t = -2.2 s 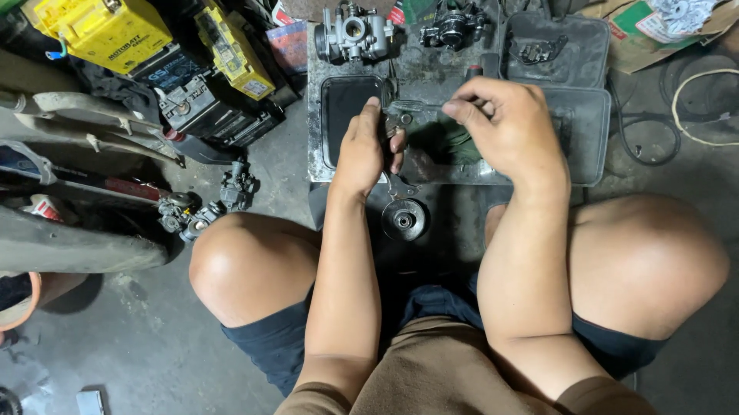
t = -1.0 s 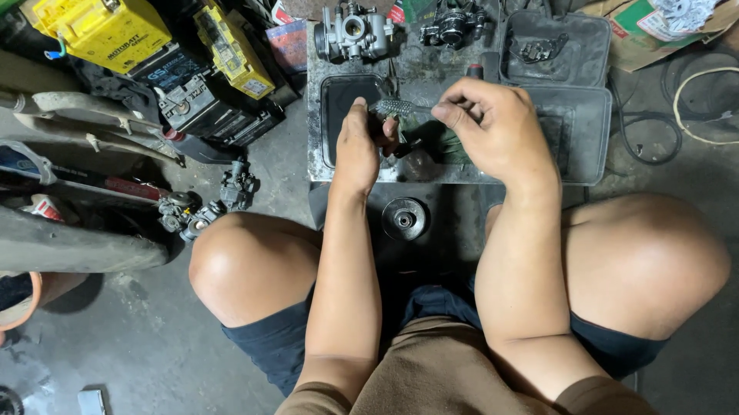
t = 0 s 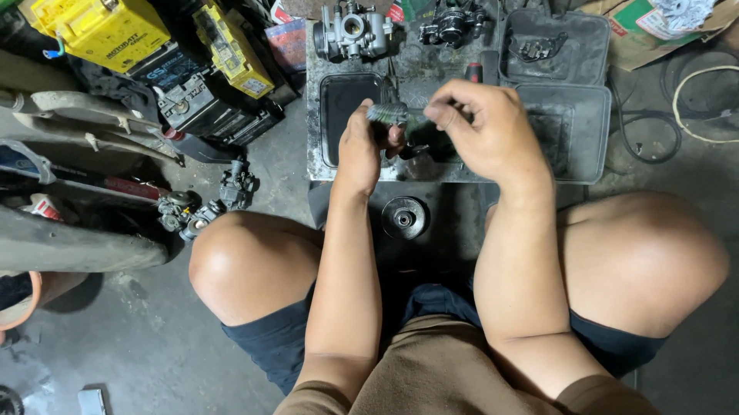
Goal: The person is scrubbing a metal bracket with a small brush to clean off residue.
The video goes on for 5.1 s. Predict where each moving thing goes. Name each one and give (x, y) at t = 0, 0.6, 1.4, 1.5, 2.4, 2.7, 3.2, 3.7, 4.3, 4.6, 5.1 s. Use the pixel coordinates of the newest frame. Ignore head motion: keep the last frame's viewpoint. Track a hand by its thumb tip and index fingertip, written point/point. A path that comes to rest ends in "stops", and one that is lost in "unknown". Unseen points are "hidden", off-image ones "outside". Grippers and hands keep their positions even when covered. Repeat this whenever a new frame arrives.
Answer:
small scrubbing brush: (418, 113) (418, 111) (422, 110) (422, 110) (427, 110) (429, 102) (413, 106) (415, 109) (416, 113) (416, 110) (433, 99)
left hand: (365, 105)/(381, 100) (359, 105)/(382, 120) (350, 100)/(373, 116) (351, 101)/(372, 112) (356, 99)/(379, 116) (354, 95)/(389, 115) (350, 90)/(401, 118) (345, 87)/(393, 115) (348, 89)/(388, 112) (340, 89)/(379, 115) (347, 91)/(381, 120)
right hand: (428, 107)/(430, 118) (430, 108)/(435, 111) (430, 107)/(434, 113) (431, 106)/(434, 112) (437, 107)/(441, 111) (438, 104)/(442, 101) (424, 111)/(431, 104) (425, 114)/(435, 99) (423, 122)/(433, 105) (425, 115)/(431, 106) (443, 100)/(442, 98)

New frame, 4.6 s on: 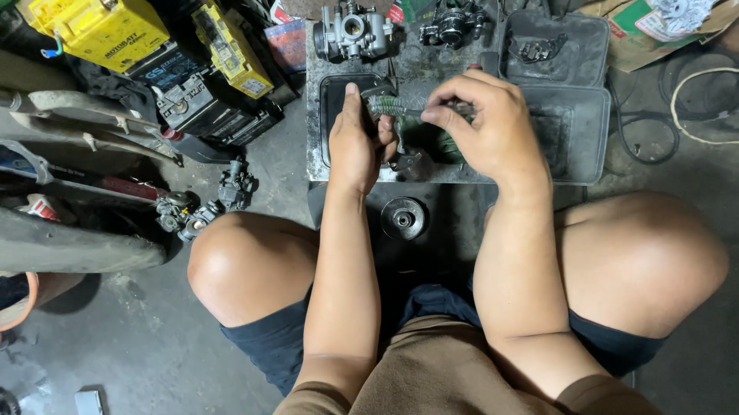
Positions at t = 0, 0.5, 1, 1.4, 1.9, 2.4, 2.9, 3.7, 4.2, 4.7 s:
small scrubbing brush: (417, 110) (435, 98) (433, 103) (424, 111) (419, 104) (426, 101) (419, 104) (401, 123) (411, 112) (419, 102)
left hand: (341, 88)/(380, 114) (347, 89)/(382, 119) (357, 102)/(389, 115) (353, 100)/(385, 129) (335, 101)/(388, 127) (347, 104)/(384, 136) (347, 102)/(382, 140) (324, 102)/(357, 134) (315, 98)/(355, 152) (340, 103)/(374, 134)
right hand: (426, 114)/(433, 105) (444, 99)/(444, 97) (441, 102)/(442, 97) (433, 108)/(434, 107) (429, 104)/(433, 102) (436, 102)/(439, 101) (428, 105)/(433, 105) (404, 116)/(412, 127) (418, 106)/(420, 118) (428, 104)/(432, 106)

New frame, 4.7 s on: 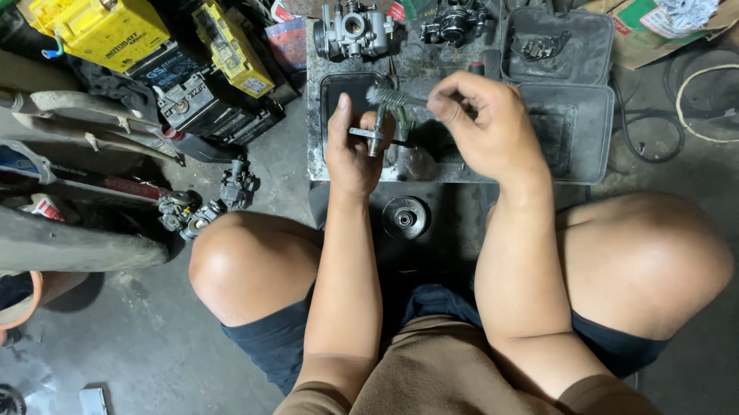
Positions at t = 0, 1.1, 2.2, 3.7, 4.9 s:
curved dark metal bracket: (375, 135) (395, 124) (366, 98) (350, 100) (351, 102)
small scrubbing brush: (418, 101) (420, 98) (434, 93) (414, 97) (420, 83)
left hand: (338, 103)/(373, 133) (383, 101)/(394, 102) (341, 85)/(349, 78) (321, 91)/(328, 78) (325, 91)/(334, 80)
right hand: (427, 103)/(431, 106) (419, 111)/(425, 108) (446, 105)/(442, 89) (427, 108)/(425, 96) (434, 97)/(426, 85)

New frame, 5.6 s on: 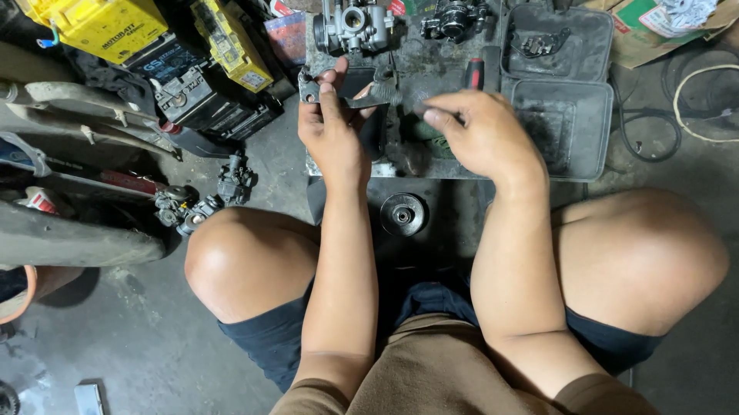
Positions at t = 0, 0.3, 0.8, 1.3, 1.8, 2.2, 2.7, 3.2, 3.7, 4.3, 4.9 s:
curved dark metal bracket: (351, 101) (356, 100) (356, 100) (351, 96) (354, 99) (360, 102) (356, 100) (354, 102) (369, 106) (415, 94) (447, 97)
small scrubbing brush: (418, 104) (410, 106) (401, 110) (407, 99) (419, 95) (419, 92) (427, 86) (427, 96) (430, 90) (440, 67) (497, 50)
left hand: (322, 90)/(331, 78) (328, 88)/(337, 77) (329, 89)/(339, 79) (323, 88)/(332, 71) (323, 88)/(334, 76) (332, 89)/(343, 76) (324, 88)/(336, 75) (323, 88)/(336, 79) (347, 84)/(362, 76) (400, 108)/(412, 107) (435, 150)/(435, 127)
right hand: (434, 117)/(430, 102) (428, 115)/(421, 103) (419, 123)/(410, 115) (423, 110)/(418, 99) (432, 107)/(429, 94) (430, 106)/(431, 89) (436, 102)/(435, 84) (440, 108)/(438, 93) (448, 101)/(444, 89) (417, 110)/(430, 76) (480, 60)/(489, 64)

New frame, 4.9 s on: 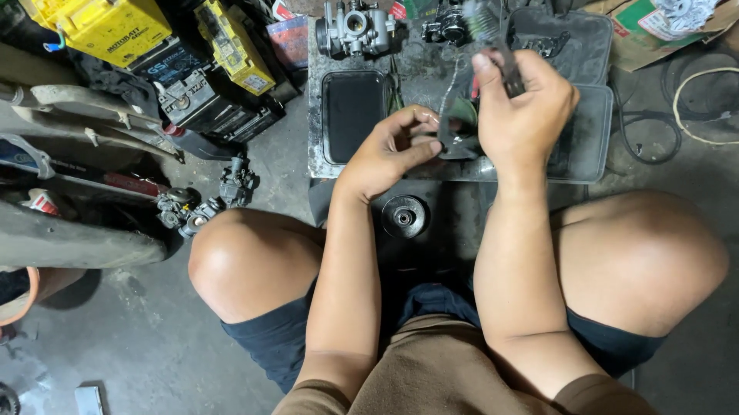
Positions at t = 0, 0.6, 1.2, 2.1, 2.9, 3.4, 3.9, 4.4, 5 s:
curved dark metal bracket: (448, 98) (441, 66) (401, 53) (401, 44) (392, 61) (402, 58) (387, 54) (370, 56) (366, 55)
small scrubbing brush: (498, 51) (515, 41) (416, 99) (428, 79) (438, 67) (425, 95) (419, 73) (407, 61) (410, 60)
left hand: (436, 150)/(436, 127) (408, 106)/(428, 100) (369, 89)/(396, 90) (378, 88)/(398, 80) (384, 108)/(402, 98) (381, 100)/(401, 96) (372, 99)/(390, 90) (361, 99)/(377, 89) (355, 99)/(371, 87)
right hand: (481, 61)/(490, 65) (488, 62)/(494, 58) (432, 102)/(422, 104) (434, 86)/(427, 94) (446, 82)/(439, 85) (434, 96)/(424, 95) (417, 82)/(418, 84) (416, 71)/(419, 73) (414, 72)/(412, 79)

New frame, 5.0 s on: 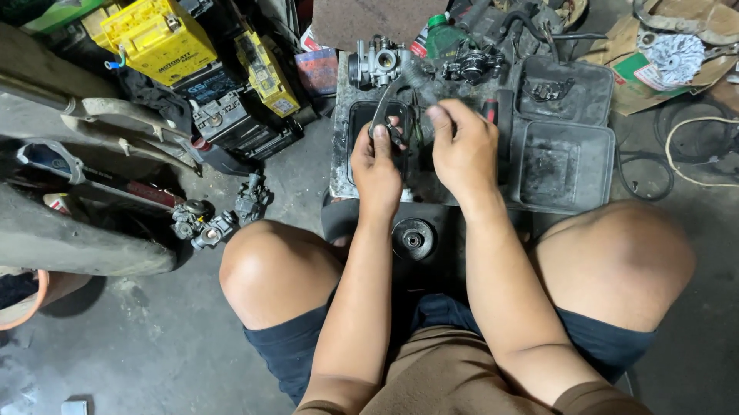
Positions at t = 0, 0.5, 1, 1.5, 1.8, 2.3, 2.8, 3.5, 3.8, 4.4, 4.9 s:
curved dark metal bracket: (390, 91) (386, 94) (386, 91) (392, 93) (397, 103) (401, 108) (405, 112) (387, 101) (384, 101) (392, 102) (406, 116)
small scrubbing brush: (431, 97) (414, 114) (439, 101) (457, 93) (462, 102) (465, 110) (459, 113) (453, 112) (458, 115) (465, 110) (455, 120)
left hand: (378, 127)/(393, 118) (376, 127)/(393, 121) (373, 129)/(390, 122) (374, 128)/(394, 125) (368, 126)/(386, 129) (365, 124)/(385, 134) (370, 125)/(389, 138) (352, 122)/(376, 132) (351, 121)/(375, 131) (355, 122)/(374, 130) (373, 127)/(393, 142)
right hand: (434, 107)/(431, 113) (420, 122)/(416, 128) (445, 110)/(447, 107) (474, 105)/(457, 108) (479, 109)/(461, 112) (481, 116)/(472, 116) (471, 117)/(462, 117) (462, 121)/(457, 119) (468, 127)/(463, 124) (482, 118)/(470, 118) (471, 124)/(459, 123)

